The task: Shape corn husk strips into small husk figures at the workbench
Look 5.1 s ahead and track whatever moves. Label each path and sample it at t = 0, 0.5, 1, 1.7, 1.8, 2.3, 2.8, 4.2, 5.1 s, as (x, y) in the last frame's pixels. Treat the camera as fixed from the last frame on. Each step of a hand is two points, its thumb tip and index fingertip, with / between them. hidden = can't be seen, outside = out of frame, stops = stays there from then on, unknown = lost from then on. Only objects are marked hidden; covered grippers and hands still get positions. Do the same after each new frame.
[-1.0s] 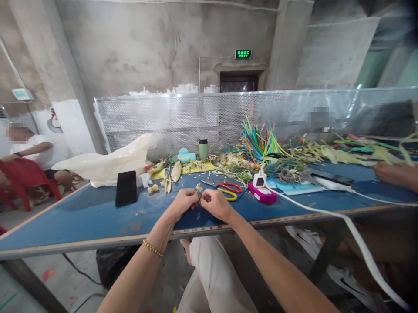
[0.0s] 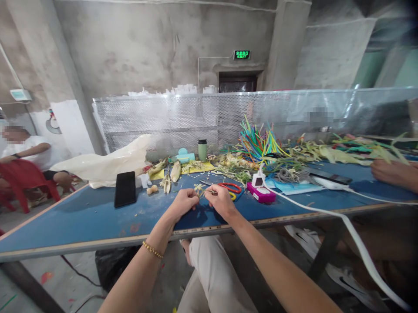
left hand: (198, 201)/(197, 202) (199, 194)/(203, 194) (199, 189)/(194, 197) (202, 194)/(198, 197) (202, 194)/(197, 198) (202, 195)/(193, 201) (202, 198)/(195, 204) (199, 196)/(196, 201) (198, 200)/(198, 199)
right hand: (207, 194)/(206, 196) (206, 192)/(206, 194) (200, 203)/(202, 205) (202, 196)/(204, 201) (203, 195)/(204, 198) (201, 197)/(202, 202) (203, 194)/(205, 200) stops

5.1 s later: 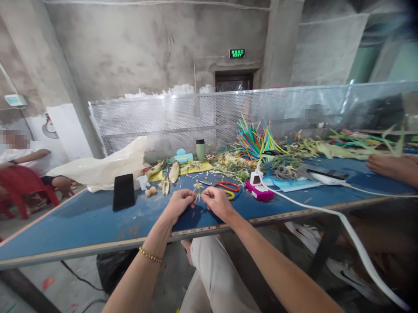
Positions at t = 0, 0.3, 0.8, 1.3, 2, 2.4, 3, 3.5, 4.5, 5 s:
small corn husk figure: (198, 190) (197, 191) (197, 192) (199, 194) (197, 192) (194, 193) (197, 194) (198, 201) (197, 198) (196, 197)
right hand: (202, 195)/(204, 200) (201, 196)/(203, 199) (202, 196)/(201, 199) (203, 198)/(204, 200) (202, 195)/(199, 194) (200, 196)/(199, 194) (204, 186)/(203, 189) (198, 195)/(201, 193) (199, 193)/(202, 196) (199, 191)/(201, 196)

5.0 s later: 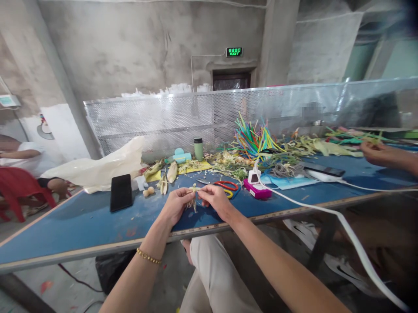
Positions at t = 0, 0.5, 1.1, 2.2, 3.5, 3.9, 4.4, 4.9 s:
small corn husk figure: (194, 197) (194, 198) (196, 199) (190, 194) (175, 178) (180, 177) stops
red and yellow handled scissors: (222, 187) (222, 187) (222, 187) (216, 187) (206, 187) (203, 190) (205, 190) (217, 180)
left hand: (198, 194)/(196, 194) (198, 195)/(195, 194) (200, 198)/(193, 198) (194, 192)/(192, 192) (175, 172)/(175, 171) (180, 169)/(180, 167) (181, 171)/(181, 168) (183, 170)/(182, 169)
right hand: (197, 191)/(199, 195) (197, 192)/(199, 196) (198, 196)/(200, 199) (222, 183)/(219, 185) (199, 188)/(200, 184) (194, 193)/(196, 188) (195, 195)/(197, 189) (209, 183)/(211, 180)

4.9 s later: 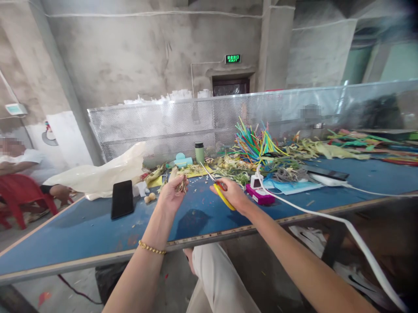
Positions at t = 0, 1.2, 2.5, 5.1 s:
small corn husk figure: (182, 183) (195, 182) (194, 180) hidden
red and yellow handled scissors: (218, 186) (234, 198) stops
left hand: (184, 177)/(182, 175) (198, 184)/(195, 183) (198, 172)/(193, 176) unknown
right hand: (210, 190)/(212, 186) (194, 175)/(199, 184) (193, 180)/(195, 184) (188, 211)/(189, 213)

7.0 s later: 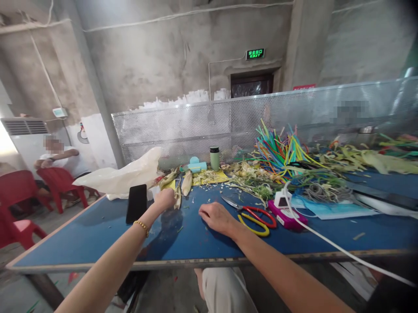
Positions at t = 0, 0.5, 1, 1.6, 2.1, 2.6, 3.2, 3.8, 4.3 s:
pale corn husk leaf: (177, 197) (172, 182) (188, 178) (212, 186) (212, 189) (204, 197) (206, 190) (197, 186) (200, 184)
left hand: (174, 201)/(173, 201) (168, 190)/(170, 190) (177, 184)/(178, 185) (204, 199)/(205, 199) (213, 197)/(208, 203) unknown
right hand: (201, 212)/(201, 216) (200, 214)/(200, 218) (200, 202)/(199, 207) (204, 193)/(209, 197) (214, 189)/(218, 197) (207, 195)/(212, 202) (211, 189)/(214, 197) (208, 193)/(211, 203) (210, 190)/(215, 201)

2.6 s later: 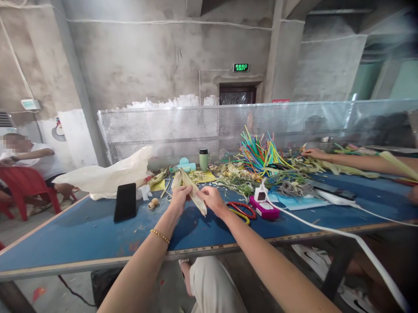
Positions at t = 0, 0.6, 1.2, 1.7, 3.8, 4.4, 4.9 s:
red and yellow handled scissors: (238, 210) (238, 210) (238, 210) (238, 210) hidden hidden (221, 200)
pale corn husk leaf: (194, 193) (196, 187) (187, 183) (191, 181) (193, 174) (195, 168) (197, 164)

